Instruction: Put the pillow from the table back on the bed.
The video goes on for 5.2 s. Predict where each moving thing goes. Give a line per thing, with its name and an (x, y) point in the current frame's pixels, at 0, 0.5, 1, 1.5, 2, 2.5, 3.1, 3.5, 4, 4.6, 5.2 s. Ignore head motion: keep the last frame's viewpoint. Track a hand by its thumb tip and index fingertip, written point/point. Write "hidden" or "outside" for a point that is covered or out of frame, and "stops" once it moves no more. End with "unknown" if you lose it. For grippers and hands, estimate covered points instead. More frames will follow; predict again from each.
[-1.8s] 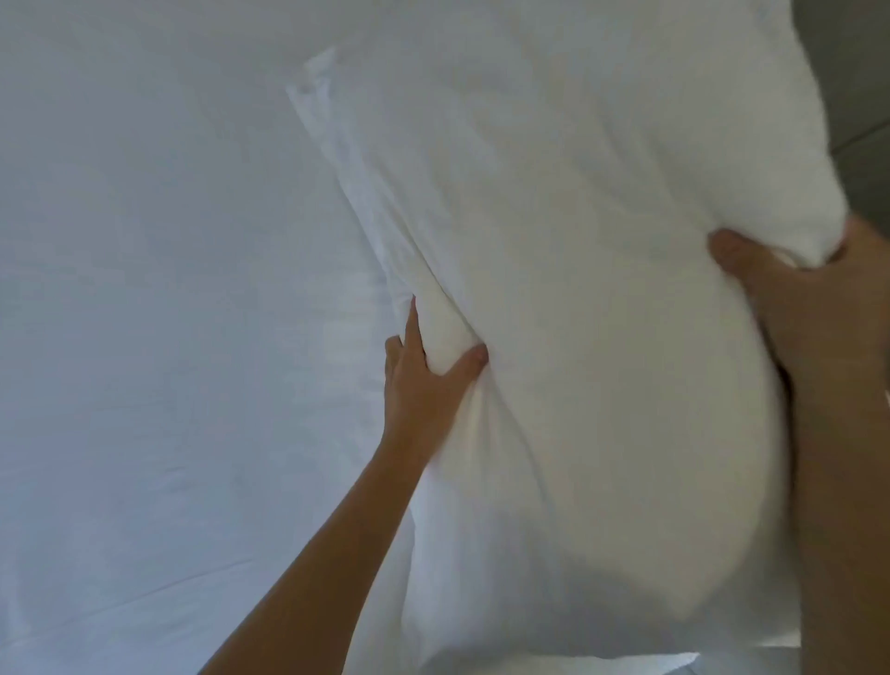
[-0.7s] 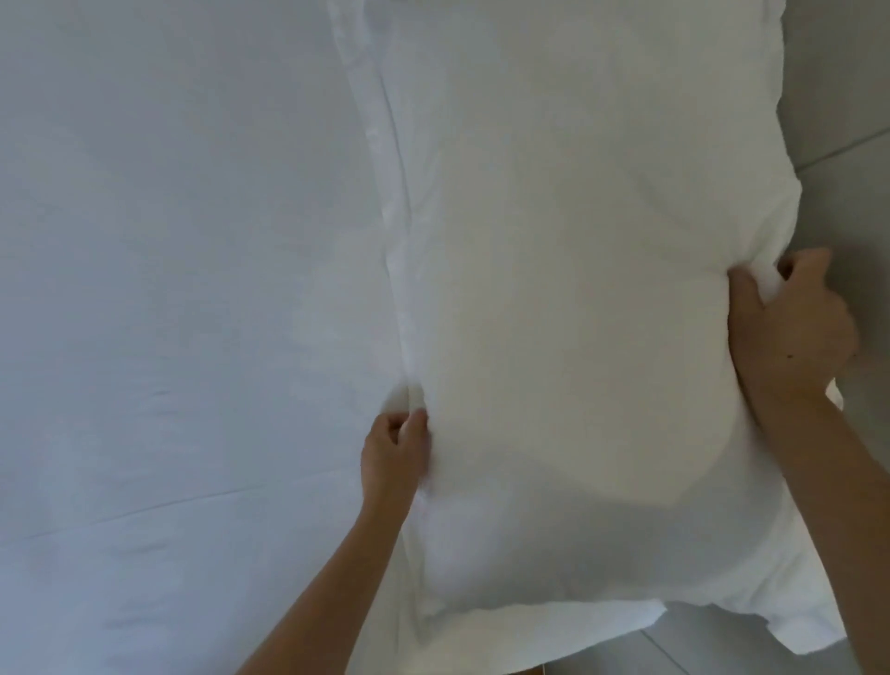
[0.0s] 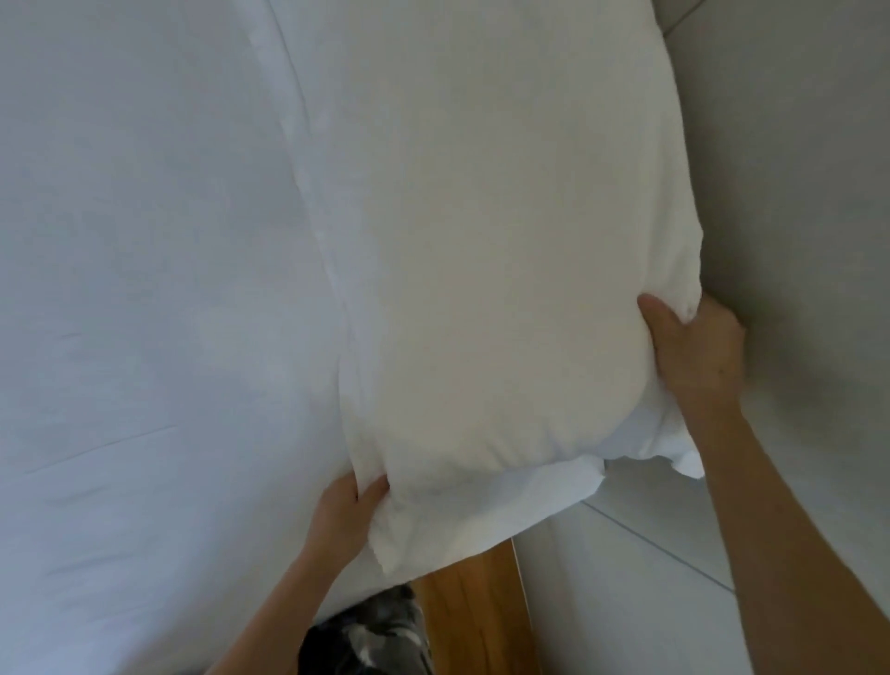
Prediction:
white pillow with flanged edge: (494, 209) (496, 188) (504, 205) (512, 224) (535, 242) (552, 218) (540, 215) (524, 206) (515, 195) (511, 181) (511, 181)
left hand: (390, 472)/(391, 481) (373, 482)/(371, 491) (586, 378)/(567, 307) (573, 371)/(555, 307) (595, 378)/(579, 311) (538, 368)/(555, 315) (449, 460)/(450, 474) (382, 484)/(388, 499) (385, 487)/(380, 487) (315, 436)/(305, 436) unknown
right hand: (642, 291)/(662, 305) (719, 329)/(726, 347) (736, 347)/(742, 376) (695, 422)/(725, 444) outside (762, 380)/(784, 360) (655, 269)/(731, 236) (691, 288)/(708, 288) (579, 134)/(605, 66) (653, 357)/(679, 321) outside

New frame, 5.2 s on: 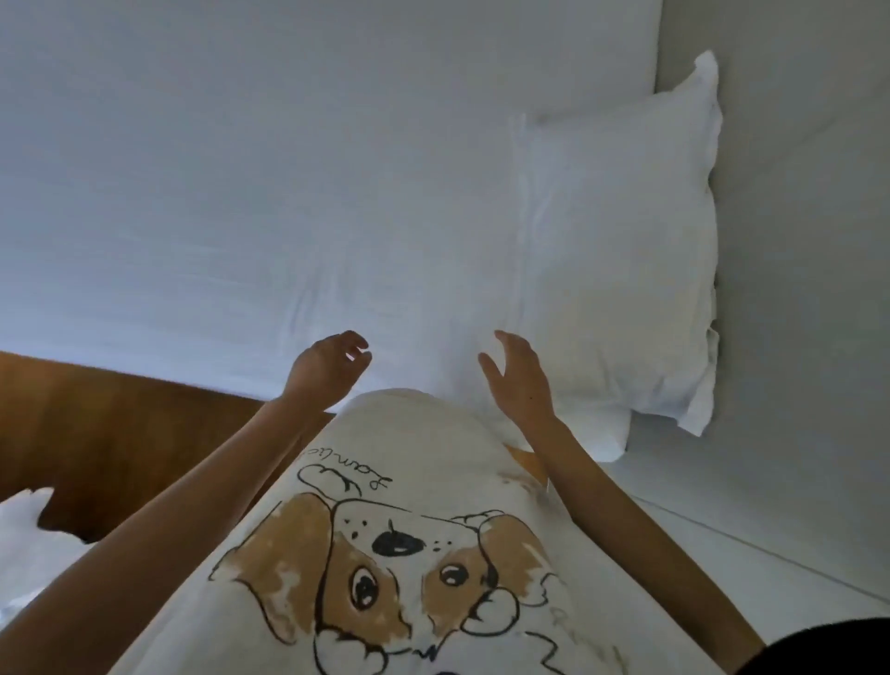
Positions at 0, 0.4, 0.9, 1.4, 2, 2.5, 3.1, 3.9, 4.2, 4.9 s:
left hand: (365, 351)/(364, 348) (51, 645)/(50, 627) outside outside outside outside outside outside outside unknown
right hand: (482, 355)/(496, 334) (208, 508)/(208, 451) outside/(25, 670) outside outside outside (217, 646)/(237, 604) outside outside outside

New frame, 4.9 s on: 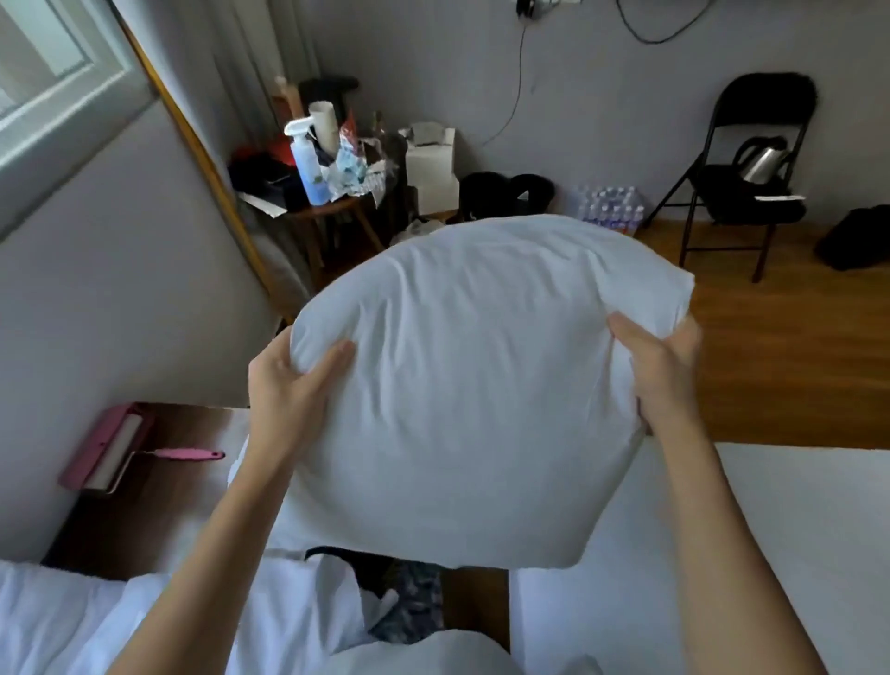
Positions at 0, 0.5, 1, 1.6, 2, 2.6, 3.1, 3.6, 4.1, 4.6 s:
white pillow with flanged edge: (473, 390) (490, 248) (572, 141) (740, 137) (863, 158) outside outside outside outside outside
left hand: (353, 344)/(344, 333) (424, 180)/(411, 186) (534, 109)/(537, 78) (725, 94)/(751, 80) (857, 110)/(887, 102) outside outside outside outside unknown
right hand: (606, 316)/(625, 288) (570, 217)/(588, 206) (644, 126)/(668, 127) (819, 127)/(835, 146) outside outside outside outside outside outside

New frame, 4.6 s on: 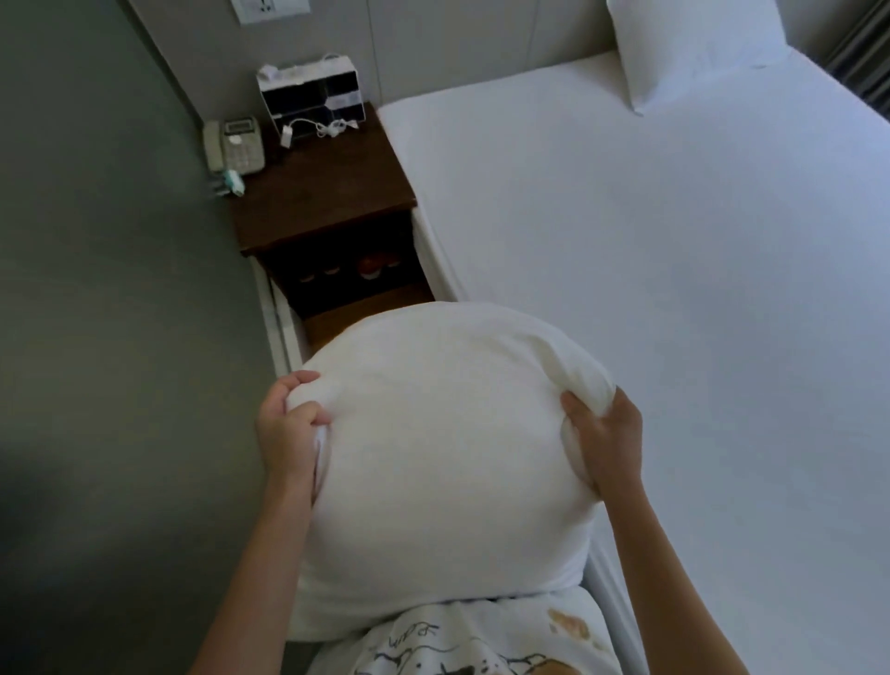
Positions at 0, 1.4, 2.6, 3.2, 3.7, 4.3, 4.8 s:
white pillow with flanged edge: (448, 452) (527, 78) (528, 90) (521, 111) (531, 70) (535, 61) (531, 62)
left hand: (325, 414)/(320, 377) (526, 33)/(529, 35) (517, 89)/(525, 85) (522, 91)/(514, 71) (534, 44)/(527, 45) (518, 34)/(525, 19) (500, 51)/(479, 45)
right hand: (562, 393)/(576, 386) (603, 114)/(613, 124) (543, 118)/(564, 132) (532, 130)/(562, 139) (541, 98)/(564, 109) (549, 93)/(572, 103) (508, 103)/(527, 127)

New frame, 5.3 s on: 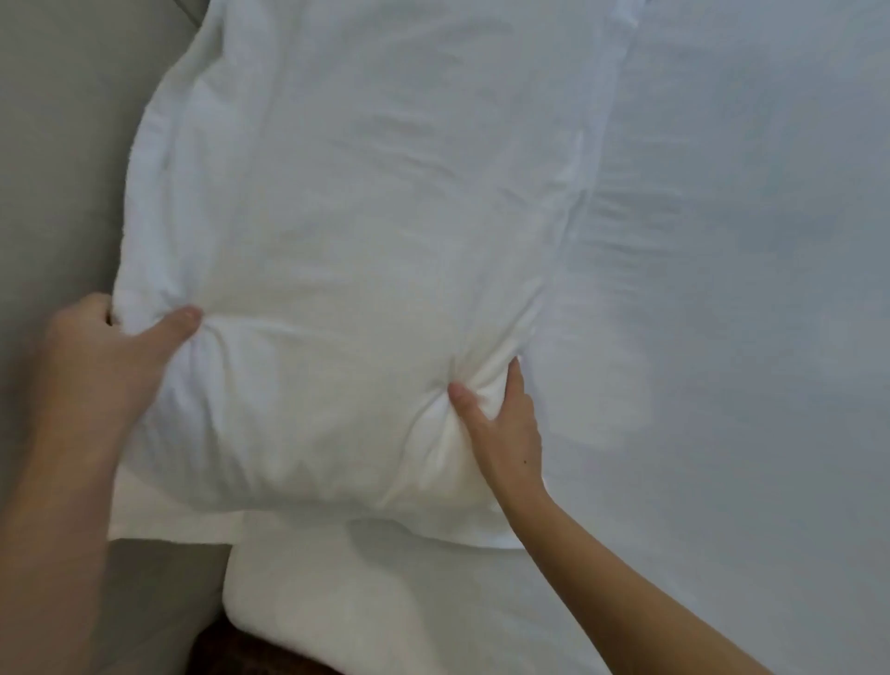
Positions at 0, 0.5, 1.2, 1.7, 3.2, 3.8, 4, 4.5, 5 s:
white pillow with flanged edge: (369, 230) (367, 235) (386, 253) (362, 269) (411, 254) (396, 245) (389, 254) (381, 232) (381, 232)
left hand: (201, 308)/(156, 322) (211, 350)/(157, 360) (187, 426)/(175, 396) (548, 440)/(540, 387) (252, 120)/(218, 119) (175, 113)/(169, 97) (296, 194)/(279, 151) (526, 549)/(539, 501) outside
right hand: (453, 379)/(510, 348) (470, 431)/(493, 440) (515, 562)/(511, 525) (571, 344)/(582, 311) (479, 308)/(530, 247) (459, 342)/(520, 277) (471, 406)/(528, 353) (541, 623)/(516, 602) outside

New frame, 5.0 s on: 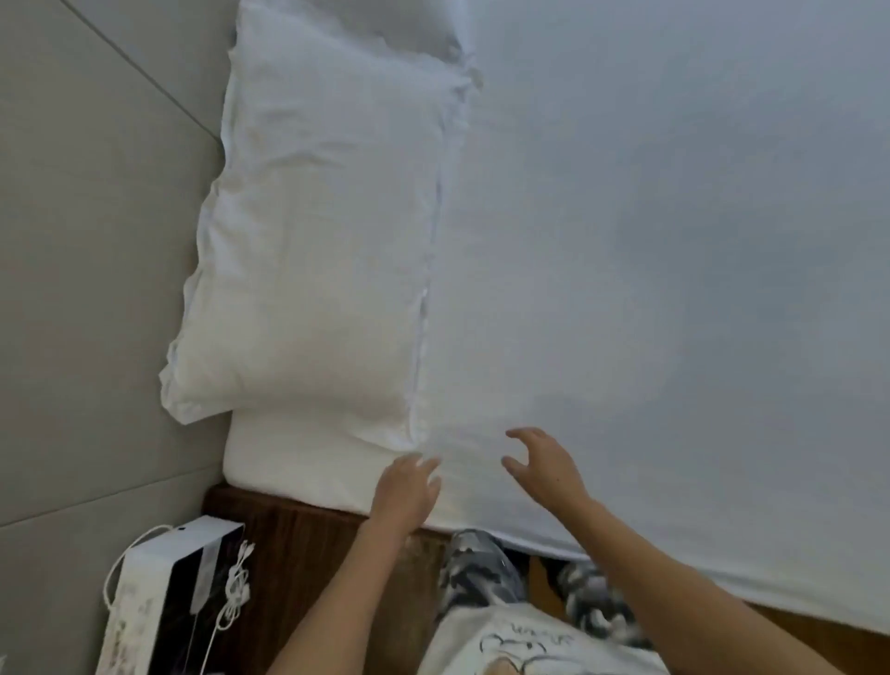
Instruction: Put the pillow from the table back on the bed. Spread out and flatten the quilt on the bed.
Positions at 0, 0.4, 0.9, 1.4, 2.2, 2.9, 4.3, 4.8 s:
left hand: (439, 478)/(441, 455) (567, 553)/(563, 514) outside outside outside unknown
right hand: (502, 454)/(506, 427) (738, 560)/(747, 508) outside outside outside unknown

